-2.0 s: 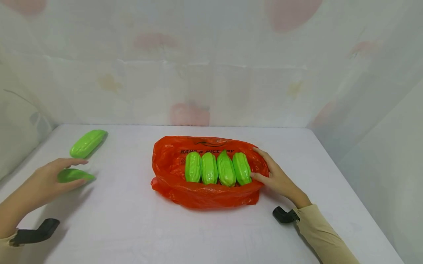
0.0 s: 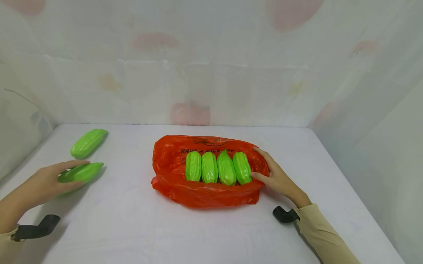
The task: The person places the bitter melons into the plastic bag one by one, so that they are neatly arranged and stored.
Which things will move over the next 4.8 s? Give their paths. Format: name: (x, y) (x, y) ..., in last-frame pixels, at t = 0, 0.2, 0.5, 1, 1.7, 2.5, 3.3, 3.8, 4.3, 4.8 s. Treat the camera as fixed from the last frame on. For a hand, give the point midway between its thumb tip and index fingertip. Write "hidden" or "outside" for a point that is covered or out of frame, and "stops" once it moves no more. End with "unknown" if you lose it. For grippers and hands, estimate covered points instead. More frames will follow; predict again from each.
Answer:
green bitter melon: (79, 177) (81, 176) (88, 175) (98, 172) (110, 169) (125, 162) (145, 154) (161, 154) (175, 153) (183, 152)
left hand: (80, 173) (82, 170) (89, 168) (98, 165) (111, 161) (126, 152) (147, 144) (163, 143) (178, 144) (184, 143)

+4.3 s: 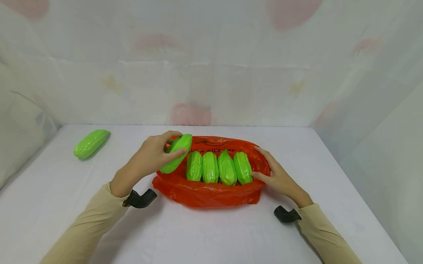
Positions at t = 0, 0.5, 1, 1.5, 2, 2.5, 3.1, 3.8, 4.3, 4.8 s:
green bitter melon: (176, 153) (184, 152) (183, 156) (178, 159) (180, 164) stops
left hand: (178, 144) (184, 143) (185, 147) (177, 150) (178, 155) (178, 158) (178, 156) (167, 145) (148, 135) (132, 133)

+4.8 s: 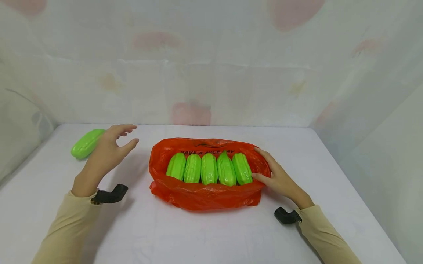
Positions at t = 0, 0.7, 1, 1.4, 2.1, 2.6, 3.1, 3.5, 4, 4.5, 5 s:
green bitter melon: (89, 143) (89, 143) (89, 143) (89, 143) (91, 143) (93, 144) (97, 146) (101, 150) (104, 149) (106, 149) (111, 141)
left hand: (130, 134) (101, 133) (95, 136) (86, 138) (81, 144) (82, 148) (83, 151) (87, 153) (95, 148) (102, 147) (109, 140)

